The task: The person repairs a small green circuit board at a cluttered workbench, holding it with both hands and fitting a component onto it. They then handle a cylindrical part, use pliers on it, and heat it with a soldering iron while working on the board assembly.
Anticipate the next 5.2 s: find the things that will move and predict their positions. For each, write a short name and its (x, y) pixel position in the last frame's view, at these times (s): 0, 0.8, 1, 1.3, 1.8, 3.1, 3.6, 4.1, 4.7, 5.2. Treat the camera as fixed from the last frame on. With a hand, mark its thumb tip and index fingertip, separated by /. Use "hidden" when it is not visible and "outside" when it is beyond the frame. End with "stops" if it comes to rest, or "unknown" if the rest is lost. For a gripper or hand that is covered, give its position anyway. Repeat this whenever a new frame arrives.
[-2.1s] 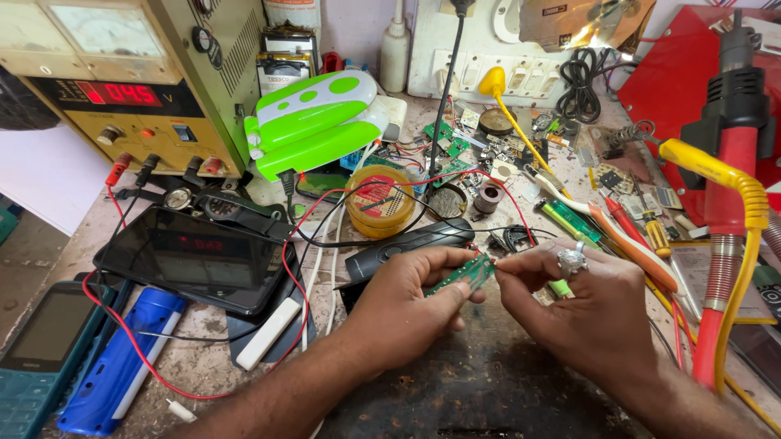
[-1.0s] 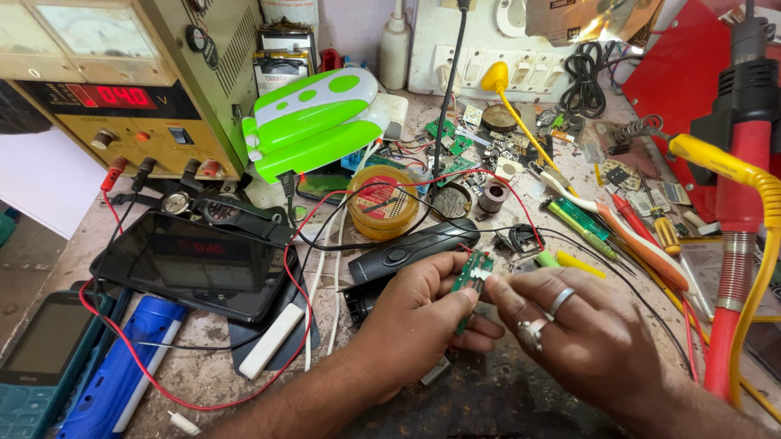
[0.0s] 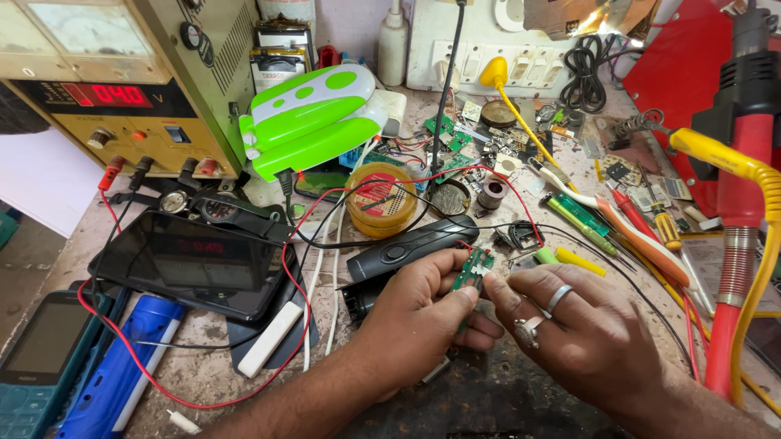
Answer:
right hand: (511, 311)/(490, 279) (515, 270)/(511, 247) (514, 276)/(515, 261) (512, 275)/(508, 255) (507, 282)/(512, 266) (507, 284)/(504, 270) (503, 278)/(507, 267) (506, 270)/(513, 258) (509, 270)/(511, 256) (500, 285)/(500, 275)

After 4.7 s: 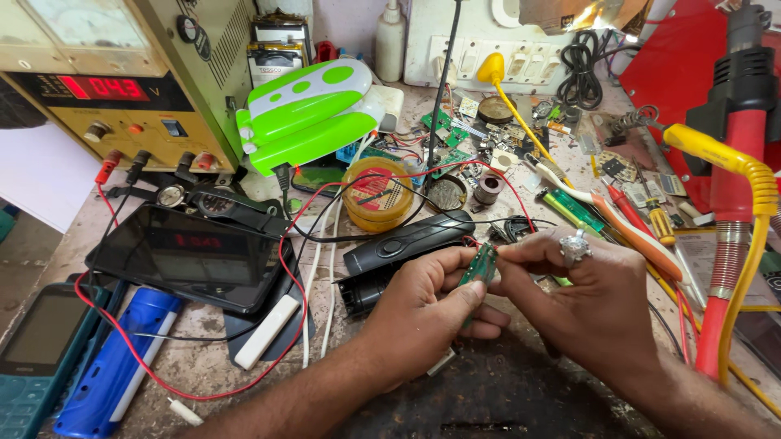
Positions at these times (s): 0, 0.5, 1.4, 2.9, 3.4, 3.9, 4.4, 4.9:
left hand: (481, 283)/(503, 268) (478, 282)/(501, 270) (467, 298)/(499, 266) (462, 286)/(502, 266) (463, 289)/(505, 262) (462, 301)/(502, 258) (470, 294)/(507, 263) (473, 291)/(511, 264)
right hand: (505, 265)/(507, 251) (496, 281)/(496, 270) (488, 287)/(487, 272) (482, 291)/(480, 280) (488, 285)/(485, 273) (485, 286)/(483, 273) stops

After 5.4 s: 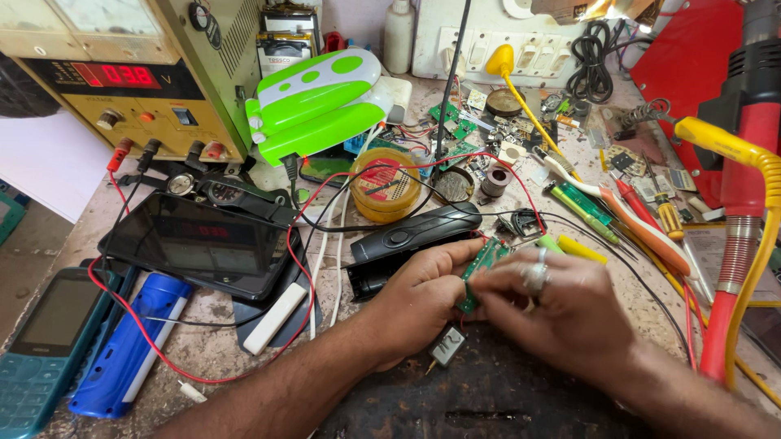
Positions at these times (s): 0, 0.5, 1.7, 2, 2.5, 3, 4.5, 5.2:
small green circuit board: (480, 272) (479, 271) (478, 272) (478, 270) (479, 269) (478, 269) (476, 269) (478, 250)
small silver motor: (447, 345) (448, 344) (449, 344) (448, 343) (448, 341) (450, 342) (448, 342) (419, 344)
left hand: (477, 288)/(516, 257) (472, 288)/(513, 255) (467, 290)/(505, 250) (467, 291)/(509, 249) (469, 289)/(511, 250) (468, 290)/(499, 244) (457, 294)/(484, 240) (478, 257)/(482, 278)
right hand: (483, 293)/(480, 277) (486, 279)/(486, 267) (505, 266)/(503, 256) (490, 284)/(489, 271) (486, 297)/(482, 286) (496, 276)/(496, 266) (490, 274)/(488, 265) (553, 218)/(554, 211)

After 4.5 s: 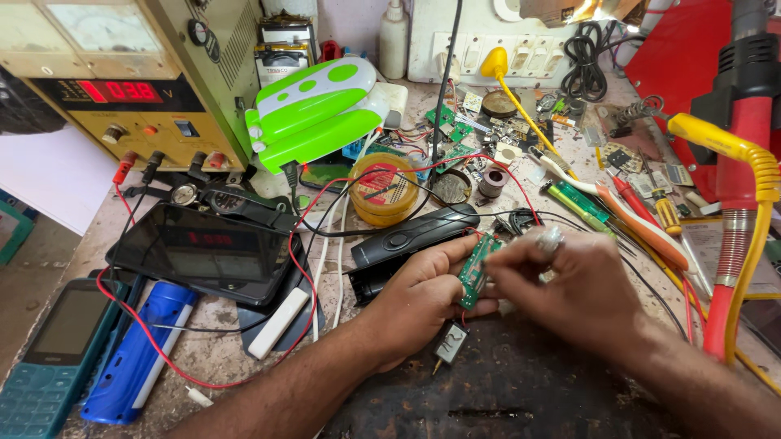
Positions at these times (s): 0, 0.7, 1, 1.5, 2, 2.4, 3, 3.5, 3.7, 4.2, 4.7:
small green circuit board: (477, 270) (478, 251) (466, 265) (447, 275) (441, 254) (430, 253) (432, 258) (437, 251) (431, 257) (439, 250) (465, 251)
orange and white toothbrush: (614, 206) (614, 206) (614, 206) (606, 206) (616, 206) (513, 249) (518, 238) (505, 267) (518, 244) (605, 183) (620, 188)
small silver motor: (451, 343) (423, 346) (438, 335) (431, 346) (433, 328) (414, 326) (420, 335) (430, 329) (422, 327) (428, 315) (424, 323)
left hand: (460, 295)/(484, 240) (479, 258)/(484, 279) (427, 213)/(486, 240) (450, 258)/(465, 229) (407, 203)/(465, 211) (381, 192)/(465, 226) (380, 190)/(469, 230) (377, 194)/(461, 219) (379, 189)/(468, 223) (411, 195)/(473, 216) (453, 247)/(451, 199)
right hand: (491, 274)/(489, 265) (553, 217)/(554, 210) (543, 208)/(549, 183) (556, 212)/(554, 188) (578, 214)/(572, 212) (518, 249)/(512, 242) (508, 245)/(517, 239) (495, 273)/(497, 266) (505, 244)/(511, 240) (595, 183)/(594, 168) (455, 259)/(442, 222)

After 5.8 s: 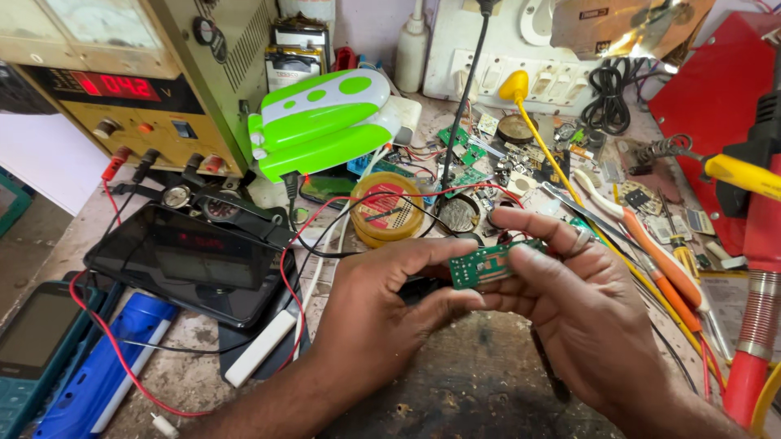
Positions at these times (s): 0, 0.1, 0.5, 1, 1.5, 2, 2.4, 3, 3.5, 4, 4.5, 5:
small green circuit board: (494, 263) (501, 269) (495, 265) (497, 264) (497, 267) (491, 256) (498, 247) (509, 252) (500, 247) stops
left hand: (477, 303)/(471, 246) (481, 313)/(473, 255) (466, 307)/(463, 252) (466, 306)/(465, 247) (474, 312)/(469, 256) (466, 298)/(456, 245) (471, 284)/(466, 232) (489, 302)/(481, 245) (476, 287)/(470, 233) (481, 289)/(470, 238) (484, 301)/(470, 253) (484, 297)/(471, 250)
right hand: (526, 256)/(498, 226) (501, 270)/(494, 224) (523, 259)/(499, 214) (551, 256)/(499, 201) (546, 248)/(501, 209) (511, 266)/(500, 207) (537, 247)/(506, 205) (509, 271)/(509, 203) (526, 255)/(500, 199) (541, 241)/(502, 199) (510, 254)/(495, 213) (509, 243)/(495, 216)

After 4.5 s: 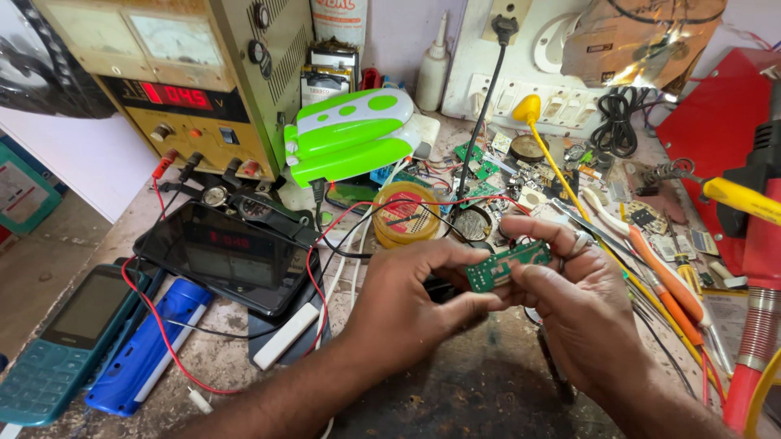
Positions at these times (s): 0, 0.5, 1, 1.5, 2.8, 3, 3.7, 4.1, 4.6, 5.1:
small green circuit board: (508, 266) (508, 264) (495, 238) (486, 228) (473, 239) (471, 240) (464, 246) (480, 236) (485, 231) (485, 230)
left hand: (493, 309)/(481, 264) (493, 306)/(482, 260) (470, 262)/(474, 223) (465, 249)/(478, 211) (469, 245)/(482, 202) (471, 246)/(477, 206) (478, 256)/(481, 231) (456, 258)/(499, 209) (452, 267)/(499, 196) (452, 268)/(495, 208)
right hand: (519, 267)/(505, 227) (519, 256)/(505, 230) (502, 278)/(506, 215) (504, 252)/(505, 213) (490, 264)/(492, 223) (488, 268)/(490, 226) (480, 274)/(483, 238) (501, 253)/(500, 219) (507, 247)/(506, 208) (507, 247)/(507, 207)

